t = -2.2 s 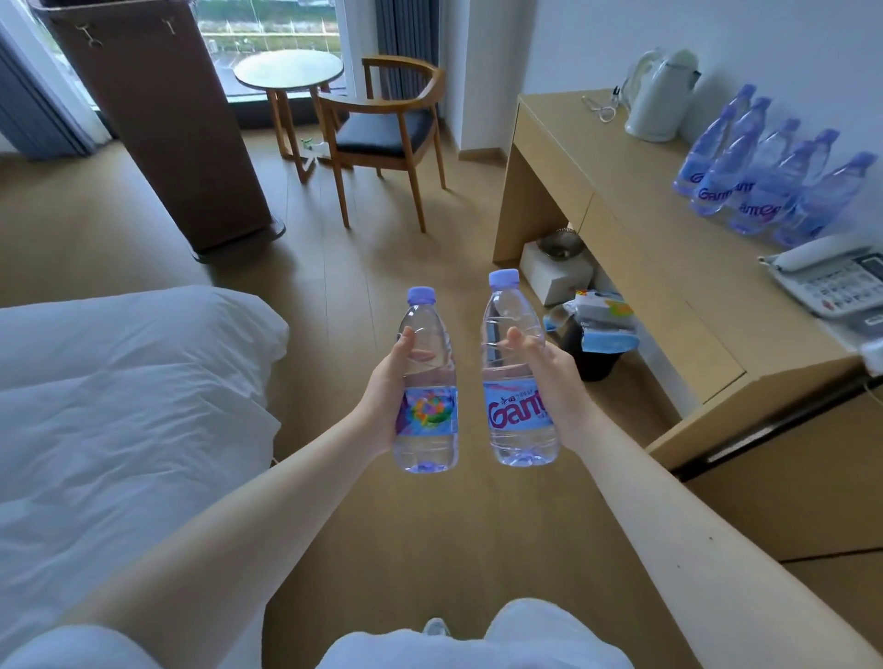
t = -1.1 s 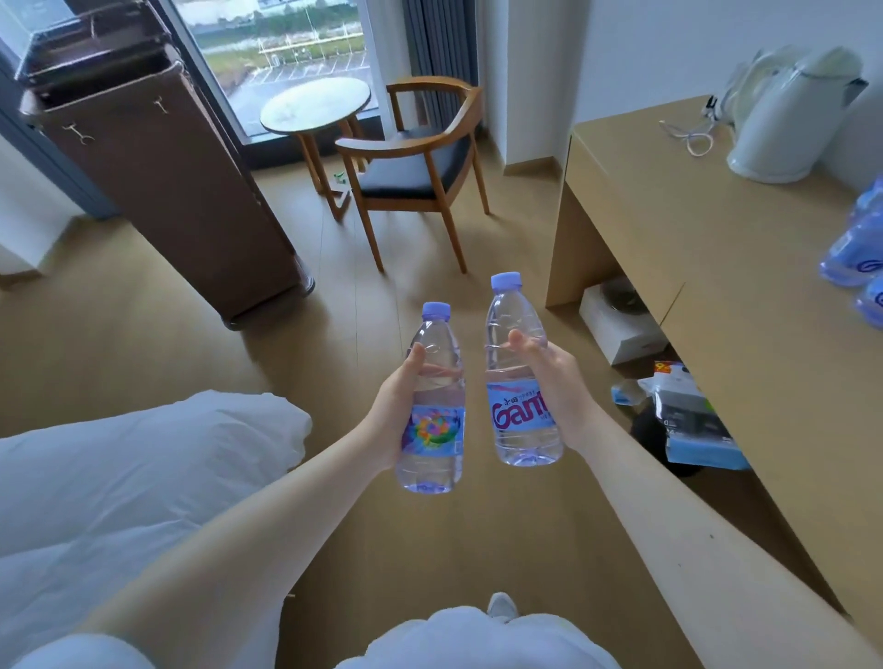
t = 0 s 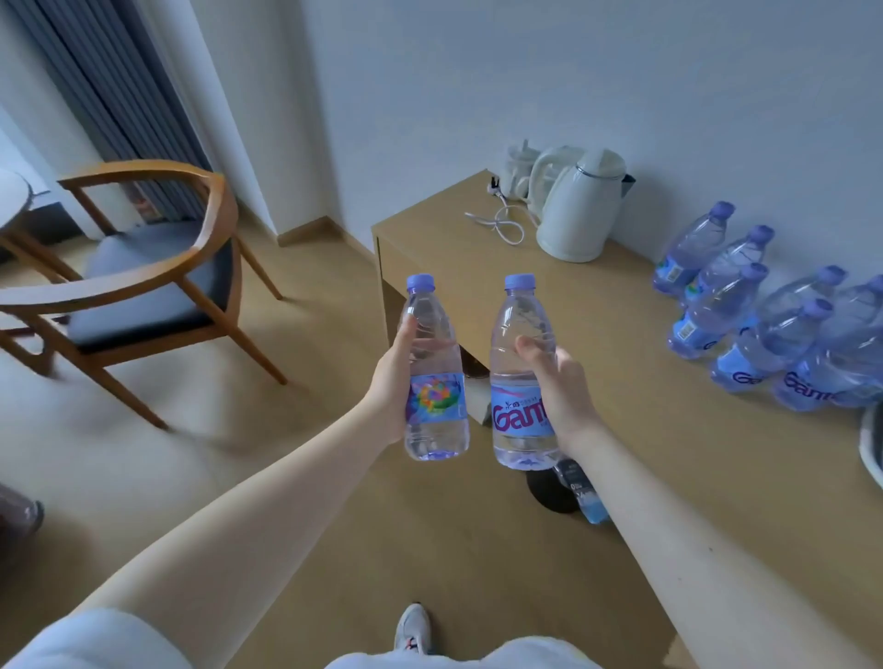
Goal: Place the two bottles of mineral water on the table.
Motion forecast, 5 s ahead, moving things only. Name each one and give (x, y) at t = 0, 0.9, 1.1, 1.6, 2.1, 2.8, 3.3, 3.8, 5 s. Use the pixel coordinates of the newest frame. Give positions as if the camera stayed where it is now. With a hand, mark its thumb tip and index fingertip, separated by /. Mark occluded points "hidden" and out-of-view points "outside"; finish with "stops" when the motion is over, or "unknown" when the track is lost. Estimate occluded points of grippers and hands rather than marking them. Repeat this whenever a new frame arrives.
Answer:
blue-capped Ganten water bottle: (433, 372) (587, 251) (608, 232) (615, 212) (623, 235) (627, 236) (623, 248) (622, 250) hidden
blue-capped Ganten water bottle: (524, 377) (658, 246) (672, 235) (658, 221) (656, 245) (662, 252) (658, 257) (659, 260) hidden
left hand: (415, 317)/(447, 350) (606, 215)/(589, 237) (632, 200)/(612, 213) (641, 208)/(619, 199) (633, 245)/(629, 224) (631, 253)/(635, 229) (624, 264)/(626, 234) (593, 293)/(592, 278) outside
right hand: (516, 339)/(512, 345) (644, 225)/(651, 235) (668, 213)/(662, 229) (635, 223)/(671, 224) (635, 252)/(674, 246) (639, 265)/(672, 249) (627, 276)/(671, 267) (647, 308)/(673, 313) outside

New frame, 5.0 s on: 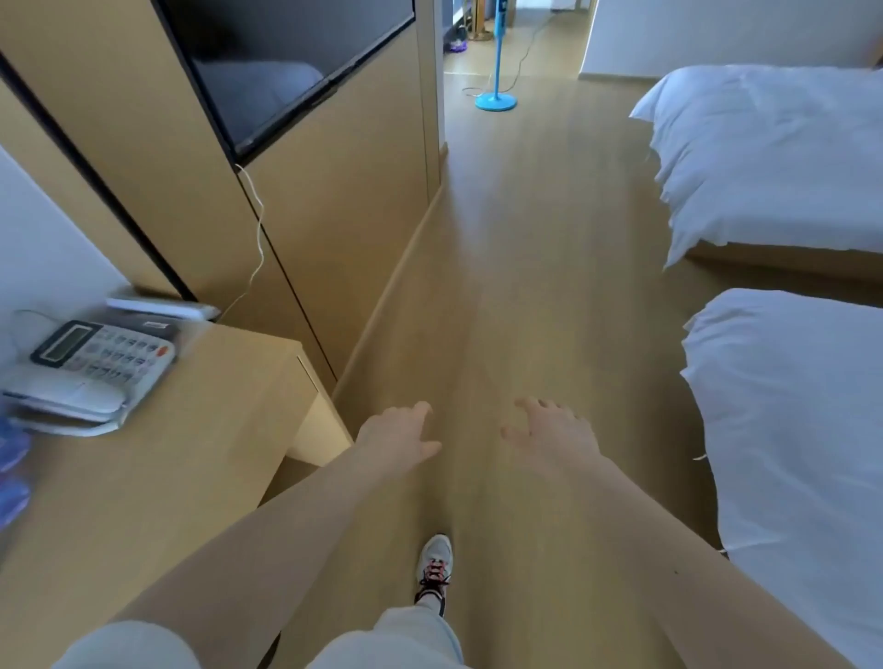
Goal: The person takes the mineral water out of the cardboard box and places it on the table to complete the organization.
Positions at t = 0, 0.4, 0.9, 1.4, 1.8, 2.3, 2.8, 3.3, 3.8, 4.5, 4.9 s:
left hand: (440, 438)/(427, 407) (445, 347)/(438, 338) (466, 297)/(460, 295) (520, 213)/(510, 214) (551, 189)/(541, 190) (542, 135)/(537, 138) (531, 116)/(526, 121) (564, 89)/(558, 93) (580, 85)/(574, 89) (565, 57)/(561, 61) (561, 48)/(556, 52)
right hand: (500, 423)/(519, 404) (491, 345)/(512, 336) (510, 299)/(527, 297) (553, 214)/(564, 215) (569, 180)/(579, 182) (559, 133)/(569, 137) (549, 112)/(558, 116) (579, 90)/(586, 94) (595, 83)/(601, 87) (581, 54)/(588, 58) (577, 44)/(583, 48)

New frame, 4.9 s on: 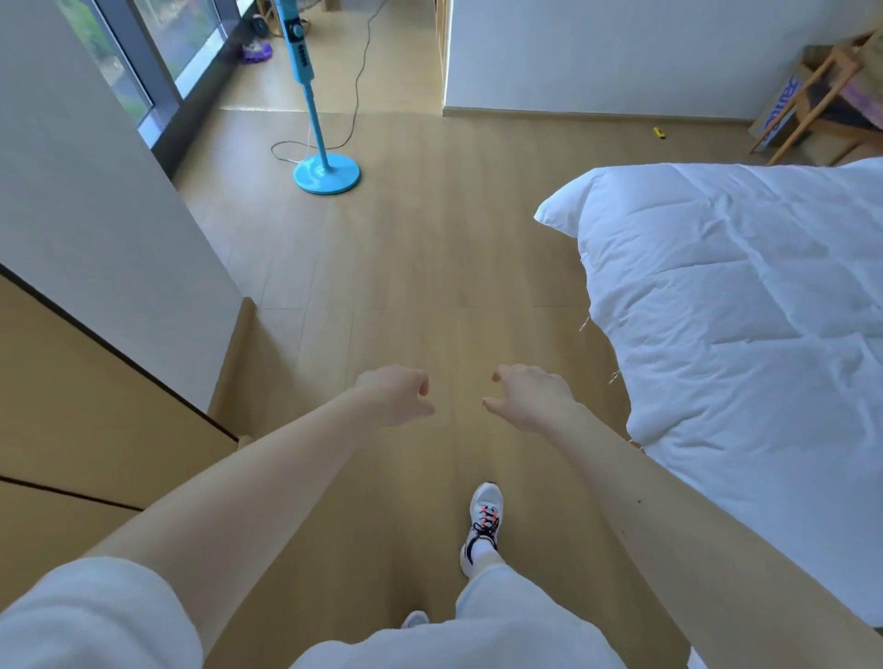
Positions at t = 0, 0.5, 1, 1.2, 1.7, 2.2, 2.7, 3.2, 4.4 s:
left hand: (434, 404)/(420, 389) (460, 255)/(445, 251) (480, 224)/(469, 225) (479, 211)/(471, 213) (440, 149)/(434, 152) (446, 128)/(440, 133) (488, 81)/(482, 87) (493, 64)/(489, 69) (538, 15)/(535, 20)
right hand: (482, 394)/(497, 374) (489, 249)/(496, 240) (508, 227)/(515, 221) (512, 210)/(520, 208) (470, 144)/(479, 146) (474, 120)/(480, 124) (511, 73)/(516, 78) (514, 61)/(521, 66) (556, 16)/(562, 23)

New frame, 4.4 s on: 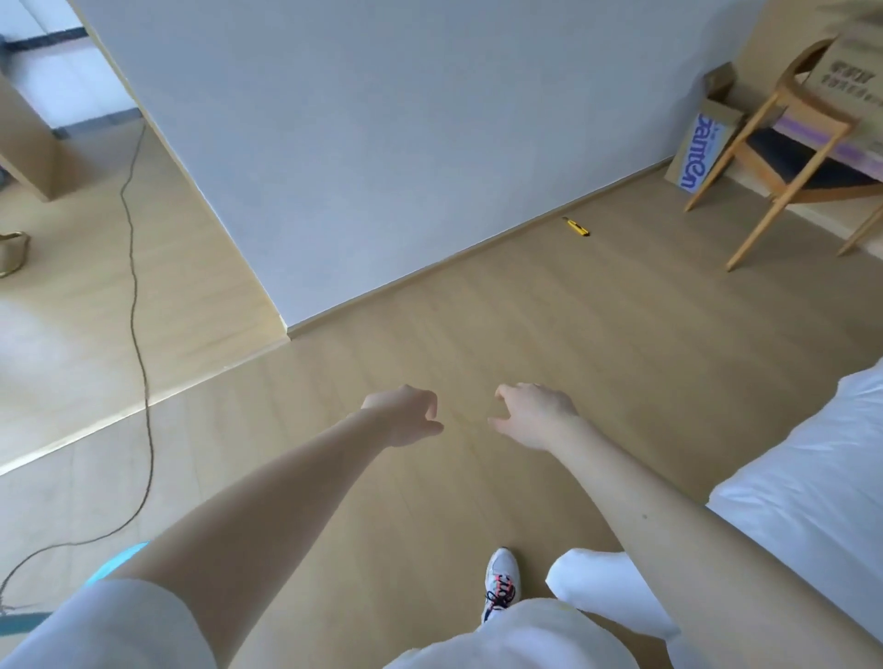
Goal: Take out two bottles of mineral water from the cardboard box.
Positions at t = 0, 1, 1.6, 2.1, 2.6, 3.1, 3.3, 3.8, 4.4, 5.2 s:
left hand: (441, 421)/(432, 412) (563, 262)/(555, 263) (599, 197)/(591, 202) (661, 153)/(652, 159) (698, 147)/(688, 152) (734, 97)/(729, 102) (731, 87)/(726, 92) (756, 75)/(750, 81) (846, 45)/(838, 52) outside
right hand: (488, 413)/(501, 397) (603, 268)/(613, 270) (630, 206)/(642, 209) (690, 161)/(699, 166) (724, 156)/(730, 164) (749, 109)/(756, 116) (750, 94)/(757, 102) (781, 74)/(787, 82) (869, 49)/(874, 55) outside

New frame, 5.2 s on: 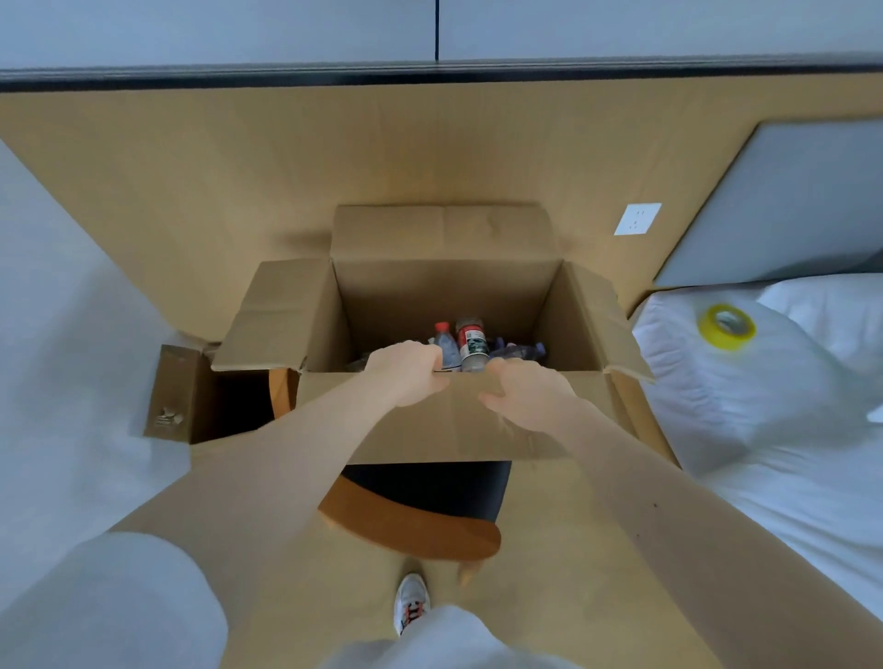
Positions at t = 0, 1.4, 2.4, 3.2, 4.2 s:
red-capped water bottle: (446, 350) (446, 350) (447, 369) (441, 345) (426, 295)
red-capped water bottle: (473, 349) (473, 349) (475, 359) (481, 341) (485, 270)
left hand: (445, 368)/(436, 362) (443, 343)/(433, 329) (459, 366)/(436, 357) (454, 347)/(431, 327) (437, 301)/(419, 277)
right hand: (478, 387)/(486, 368) (494, 342)/(499, 332) (462, 371)/(489, 356) (473, 349)/(493, 338) (489, 259)/(486, 250)

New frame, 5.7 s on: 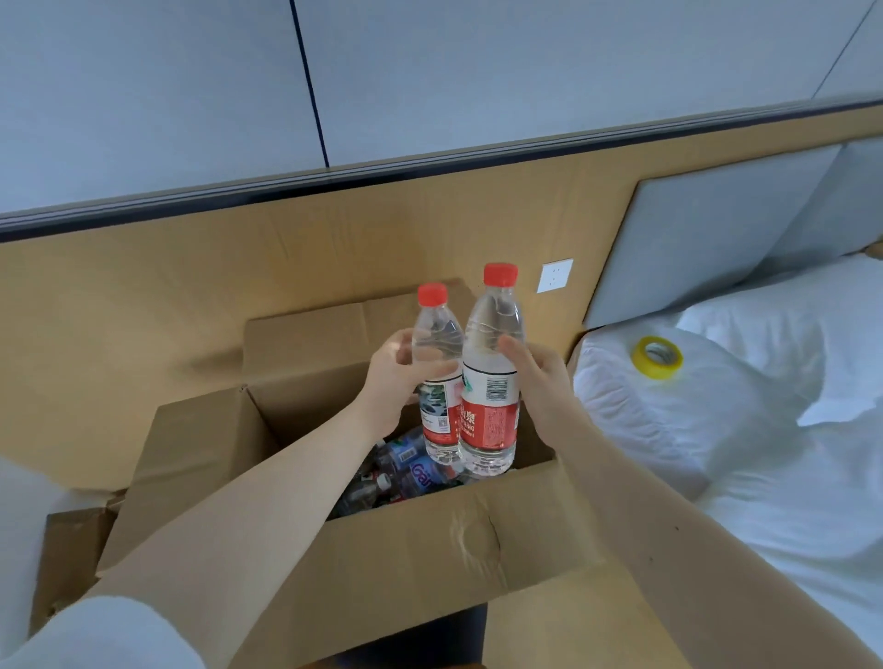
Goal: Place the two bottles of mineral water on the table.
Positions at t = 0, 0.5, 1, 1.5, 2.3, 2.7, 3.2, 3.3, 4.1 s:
red-capped water bottle: (440, 378) (654, 466) outside outside hidden hidden hidden hidden hidden
red-capped water bottle: (491, 375) (829, 494) outside outside hidden hidden hidden hidden hidden
left hand: (453, 365)/(432, 336) (681, 426)/(647, 424) outside outside unknown
right hand: (492, 337)/(486, 366) (866, 439)/(801, 455) outside unknown

